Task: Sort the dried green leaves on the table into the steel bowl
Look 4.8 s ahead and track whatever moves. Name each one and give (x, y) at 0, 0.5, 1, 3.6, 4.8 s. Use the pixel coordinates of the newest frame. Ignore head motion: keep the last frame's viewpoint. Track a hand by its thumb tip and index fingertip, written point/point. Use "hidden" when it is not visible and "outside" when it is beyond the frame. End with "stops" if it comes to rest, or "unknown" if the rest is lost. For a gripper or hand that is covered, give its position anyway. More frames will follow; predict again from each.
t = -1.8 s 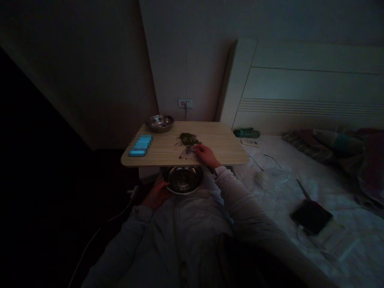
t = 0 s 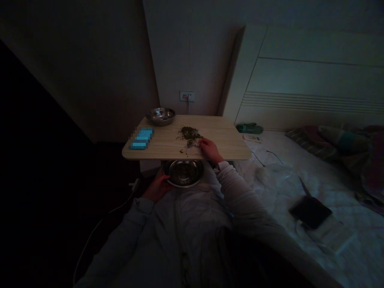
clear plastic scraper: (193, 144) (193, 144) (192, 145) (190, 152) (184, 146)
right hand: (198, 144)/(196, 145) (198, 144)/(196, 145) (197, 145)/(194, 146) (194, 147)/(192, 148) (191, 143)/(188, 142)

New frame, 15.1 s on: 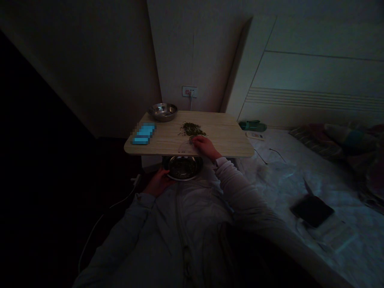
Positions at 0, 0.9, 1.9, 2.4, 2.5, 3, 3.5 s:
clear plastic scraper: (185, 147) (185, 147) (185, 148) (184, 148) (184, 148) (193, 138) (196, 138)
right hand: (192, 143)/(189, 143) (191, 143)/(189, 144) (191, 144)/(188, 145) (191, 144)/(188, 145) (191, 144)/(188, 145) (197, 135)/(197, 137) (198, 132)/(200, 135)

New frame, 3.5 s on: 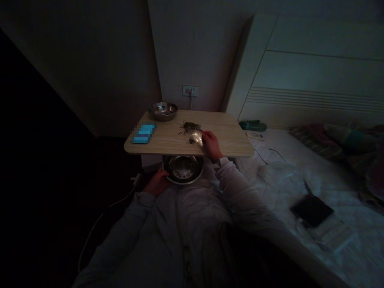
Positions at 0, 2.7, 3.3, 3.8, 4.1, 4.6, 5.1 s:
clear plastic scraper: (196, 138) hidden (201, 135) (197, 138) (196, 139) (195, 139) (183, 142)

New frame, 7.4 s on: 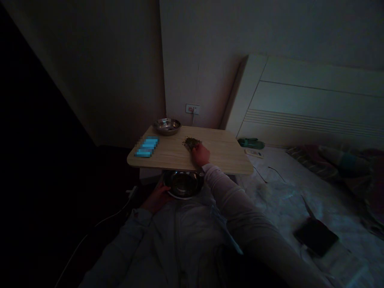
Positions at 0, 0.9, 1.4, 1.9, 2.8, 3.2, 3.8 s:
steel bowl: (183, 184) (184, 184) (184, 184) (189, 185) (191, 187) stops
clear plastic scraper: (189, 146) (217, 153) (214, 156) (212, 158) (207, 160) (216, 165) (209, 166)
left hand: (172, 188)/(171, 178) (173, 188)/(171, 180) (173, 188)/(171, 179) (175, 187)/(176, 179) (178, 189)/(177, 181) stops
right hand: (193, 149)/(192, 149) (222, 156)/(221, 155) (220, 157)/(219, 156) (216, 160)/(217, 159) (212, 162)/(212, 161) (222, 165)/(222, 165) (216, 169)/(216, 168)

